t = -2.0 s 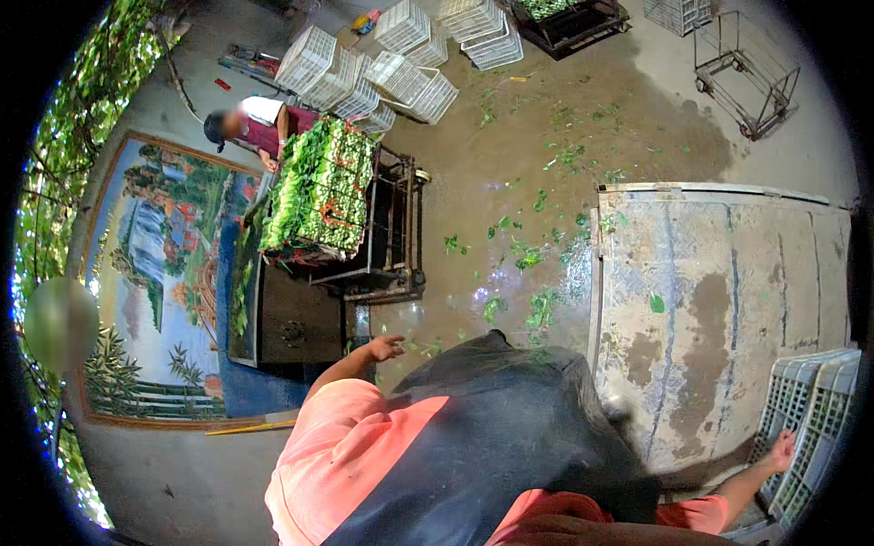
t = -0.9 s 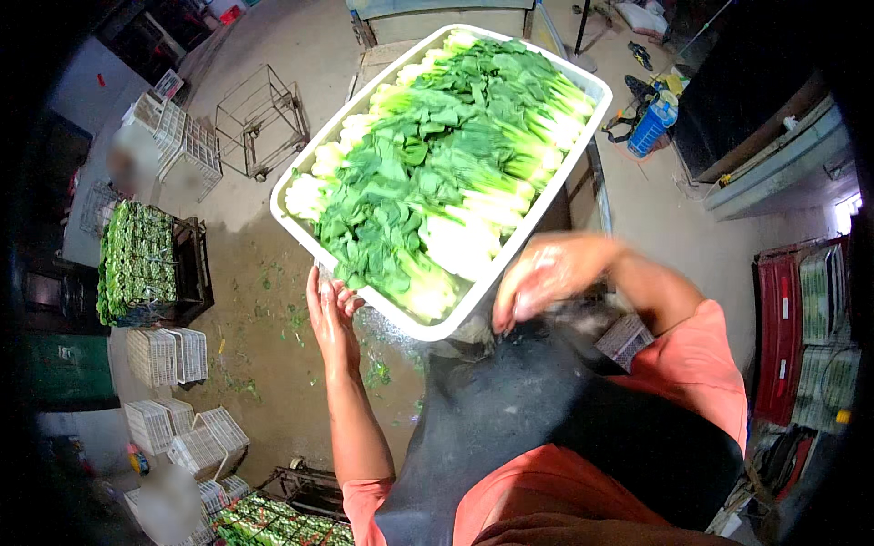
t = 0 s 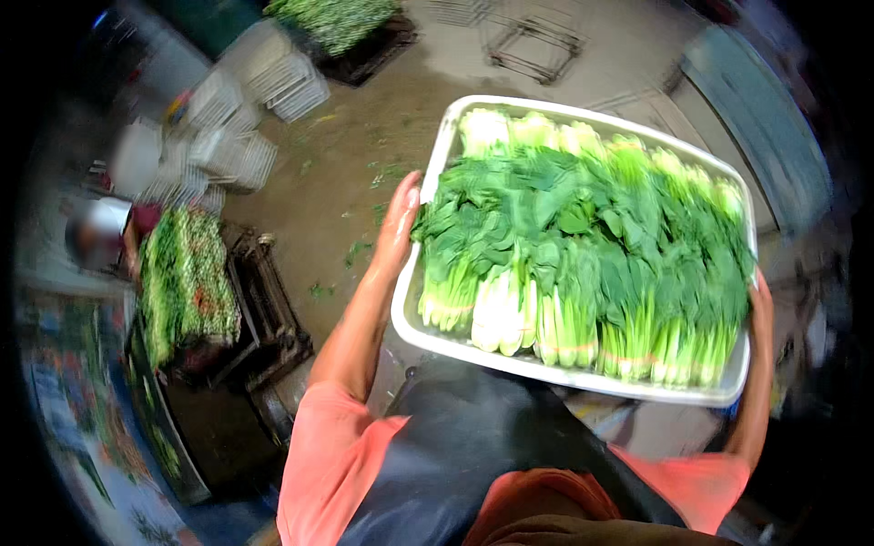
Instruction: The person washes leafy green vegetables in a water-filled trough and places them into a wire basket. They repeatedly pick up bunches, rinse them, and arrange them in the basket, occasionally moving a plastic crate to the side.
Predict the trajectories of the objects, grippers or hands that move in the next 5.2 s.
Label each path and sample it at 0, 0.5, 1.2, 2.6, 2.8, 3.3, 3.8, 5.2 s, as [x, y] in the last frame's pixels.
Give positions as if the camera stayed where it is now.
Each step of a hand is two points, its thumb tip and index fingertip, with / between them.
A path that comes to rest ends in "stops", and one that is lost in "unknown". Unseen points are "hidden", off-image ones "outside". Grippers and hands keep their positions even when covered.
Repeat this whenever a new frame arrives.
white perforated plastic crate: [579, 251] [612, 242] [515, 246] [519, 224] [496, 208] [455, 200] [437, 214] [421, 186]
left hand: [414, 193]/[420, 176] [399, 230]/[427, 207] [360, 334]/[366, 300] [432, 411]/[425, 390] [419, 391]/[406, 383] [376, 345]/[367, 359] [356, 330]/[353, 343] [343, 305]/[352, 314]
right hand: [753, 284]/[751, 265] [818, 244]/[799, 216] [679, 105]/[650, 98] [549, 145]/[531, 136] [517, 148]/[506, 130] [455, 135]/[461, 128] [445, 144]/[458, 144] [443, 109]/[451, 114]

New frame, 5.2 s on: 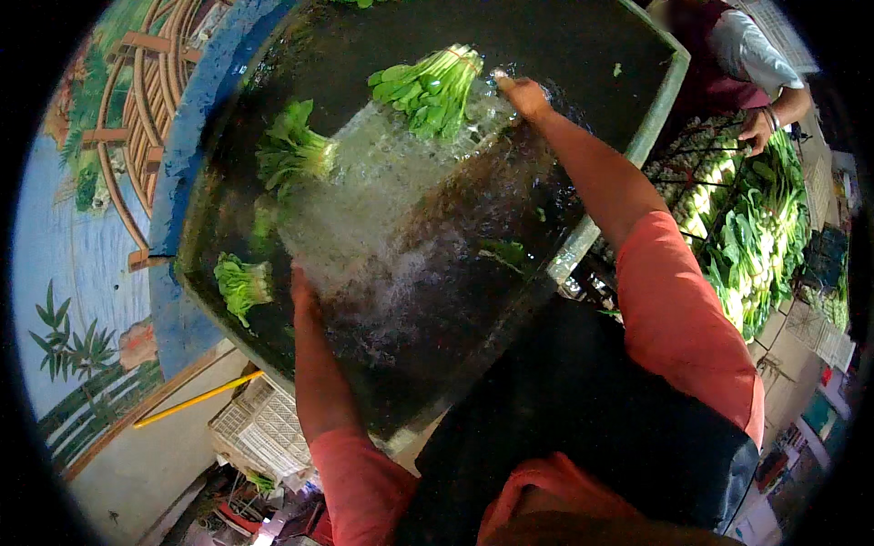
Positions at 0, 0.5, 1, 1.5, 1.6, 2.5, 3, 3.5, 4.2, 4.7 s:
white perforated plastic crate: [407, 198] [413, 188] [393, 194] [407, 136] [378, 146] [330, 453] [293, 455] [291, 448] stops
left hand: [295, 269]/[304, 272] [335, 298]/[331, 291] [314, 313]/[305, 305] [297, 430]/[262, 417] [288, 501]/[248, 482] [396, 527]/[393, 526] [347, 522]/[348, 522] outside outside [403, 435]/[405, 436]
right hand: [494, 82]/[504, 87] [516, 131]/[528, 119] [527, 83]/[527, 78] outside outside [253, 474]/[255, 465] [224, 464]/[224, 455] [294, 444]/[287, 431] [512, 460]/[514, 443] [527, 392]/[528, 369]

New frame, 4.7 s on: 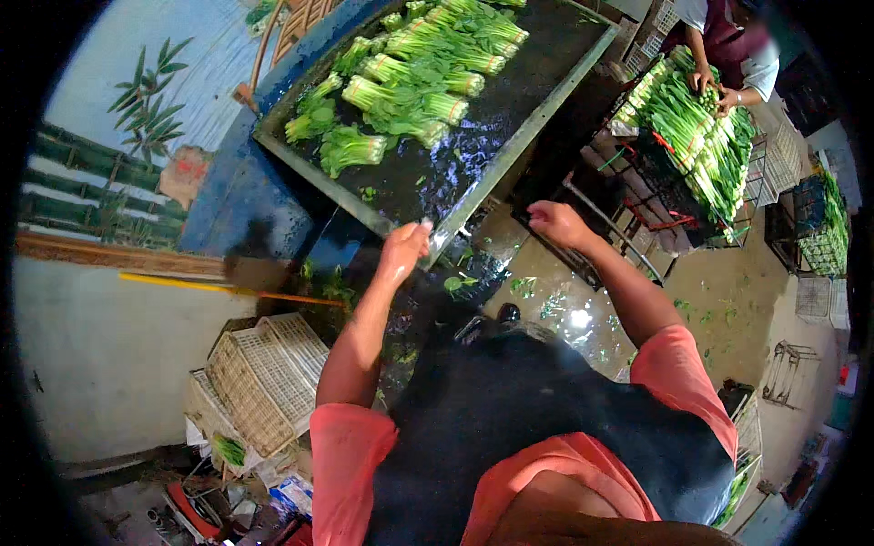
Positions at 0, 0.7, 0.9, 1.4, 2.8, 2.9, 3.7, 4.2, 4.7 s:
banded bunch of bok choy: [407, 126] [420, 154] [414, 178] [427, 177] [562, 43] [607, 60] [779, 118] [769, 119] [769, 119]
banded bunch of bok choy: [430, 104] [439, 91] [437, 113] [460, 103] [643, 42] [663, 45] [692, 69] [699, 69] [707, 76]
left hand: [429, 226]/[427, 242] [440, 163]/[417, 167] [431, 198]/[414, 202] [454, 196]/[455, 165] [561, 61]/[552, 22] [603, 72]/[614, 42] [794, 90]/[791, 94] [786, 130]/[784, 140] [703, 89]/[706, 88]
right hand: [531, 224]/[530, 211] [457, 137]/[461, 109] [479, 152]/[474, 135] [477, 152]/[459, 140] [585, 46]/[578, 34] [609, 42]/[603, 30] [642, 60]/[640, 52] [658, 67]/[656, 60] [676, 69]/[673, 59]

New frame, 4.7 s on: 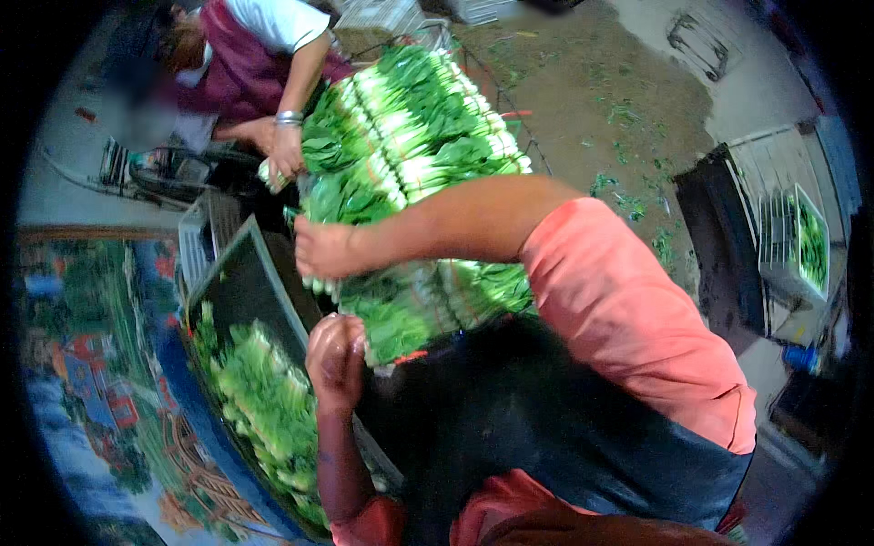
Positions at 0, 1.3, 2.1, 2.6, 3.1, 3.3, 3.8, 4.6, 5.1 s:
banded bunch of bok choy: [335, 266] [350, 326] [331, 312] [343, 302] [346, 316] stops
banded bunch of bok choy: hidden [306, 398] [306, 398] [306, 398] [306, 398] [306, 398] [333, 369] [253, 396] [304, 276]
left hand: [359, 338]/[357, 332] [356, 325]/[345, 319] [361, 335]/[350, 325] [404, 332]/[389, 314] [371, 360]/[358, 346] [323, 392]/[307, 373] [333, 390]/[330, 375] [272, 406]/[242, 382] [349, 426]/[338, 407]
right hand: [324, 261]/[309, 253] [368, 303]/[340, 278] [350, 308]/[324, 296] [347, 313]/[336, 269] [353, 321]/[344, 289] [352, 322]/[343, 289] [344, 330]/[335, 297] [291, 403]/[253, 362] [316, 292]/[310, 249]

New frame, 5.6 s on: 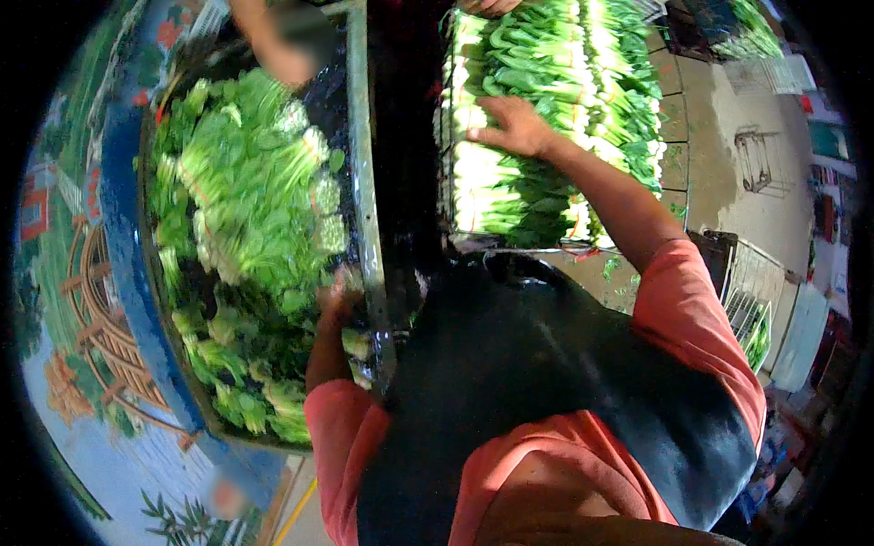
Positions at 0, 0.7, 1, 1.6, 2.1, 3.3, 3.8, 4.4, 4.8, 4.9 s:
banded bunch of bok choy: [335, 284] [382, 160] [521, 66] [498, 102] [515, 124] [515, 124] hidden hidden hidden hidden
banded bunch of bok choy: hidden hidden hidden [354, 174] [332, 241] [366, 198] [460, 186] [509, 206] [511, 185] [518, 168]
left hand: [352, 289]/[345, 268] [386, 177]/[334, 129] [499, 115]/[484, 93] [487, 129]/[484, 108] [343, 260]/[328, 235] [337, 220]/[317, 192] [403, 201]/[363, 149] [479, 182]/[457, 128] [483, 156]/[463, 106] [501, 141]/[470, 83]
right hand: [479, 133]/[489, 100] [404, 204]/[378, 122] [521, 68]/[505, 39] [468, 98]/[470, 77] [523, 137]/[519, 117] [361, 217]/[360, 149] [456, 153]/[427, 115] [498, 206]/[457, 147] [504, 189]/[468, 137] [515, 161]/[478, 133]

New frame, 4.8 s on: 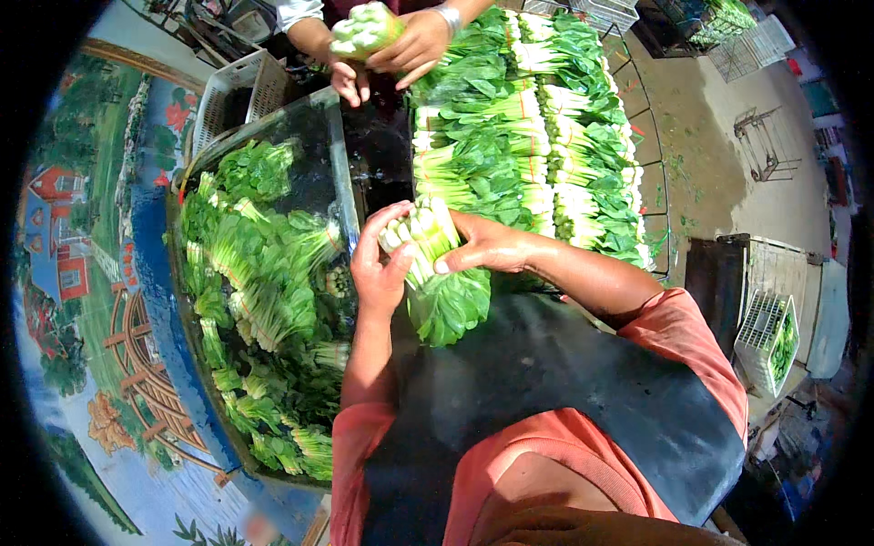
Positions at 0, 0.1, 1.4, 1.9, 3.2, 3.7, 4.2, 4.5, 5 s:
banded bunch of bok choy: [437, 266] [442, 250] [466, 165] [458, 158] [472, 158] [472, 158] hidden hidden hidden
banded bunch of bok choy: [307, 246] [307, 246] [307, 246] [307, 246] [302, 213] [360, 252] [606, 263] [661, 270] [667, 259]
left hand: [417, 244]/[397, 203] [428, 228]/[401, 180] [443, 186]/[424, 176] [417, 182]/[402, 172] [318, 224]/[297, 192] [355, 237]/[344, 183] [558, 211]/[552, 194] [637, 239]/[612, 194] [645, 257]/[653, 203]
right hand: [436, 269]/[412, 225] [445, 241]/[423, 217] [442, 150]/[443, 109] [444, 147]/[441, 114] [559, 230]/[566, 209] [385, 277]/[392, 182] [587, 269]/[605, 224] [637, 269]/[640, 269] [685, 296]/[683, 290]

